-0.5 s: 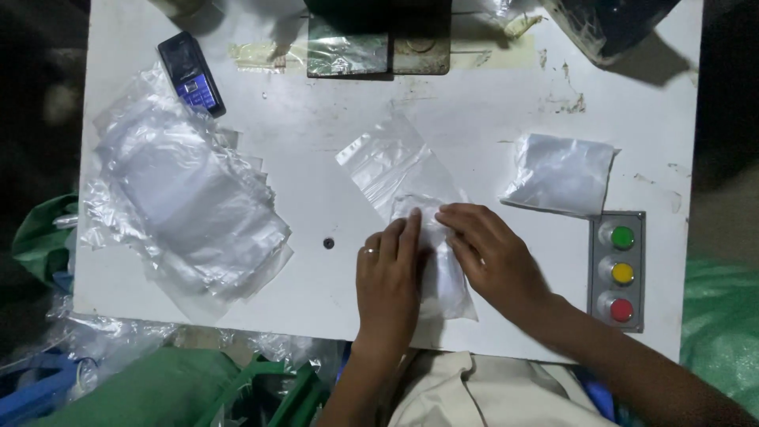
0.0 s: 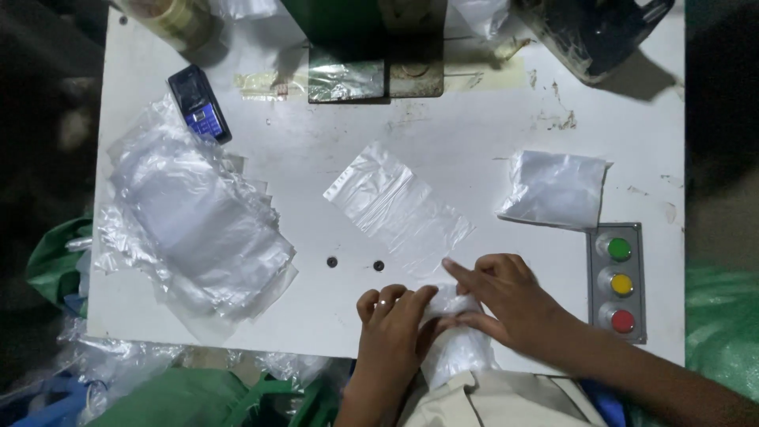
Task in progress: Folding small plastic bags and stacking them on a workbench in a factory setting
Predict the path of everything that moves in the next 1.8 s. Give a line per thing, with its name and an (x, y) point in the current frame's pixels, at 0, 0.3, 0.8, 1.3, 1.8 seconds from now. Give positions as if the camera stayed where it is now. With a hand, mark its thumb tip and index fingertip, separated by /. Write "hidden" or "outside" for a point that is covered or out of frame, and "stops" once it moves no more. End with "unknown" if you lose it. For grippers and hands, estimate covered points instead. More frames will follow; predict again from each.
folded bundle of clear plastic bags: (453, 332) (454, 340) (463, 343) (426, 295) (424, 295)
left hand: (439, 312)/(434, 303) (436, 315)/(424, 301) (434, 324)/(428, 323) (439, 328)/(436, 330) (441, 326)/(438, 331)
right hand: (455, 327)/(449, 271) (458, 318)/(450, 301) (481, 288)/(469, 259) outside outside

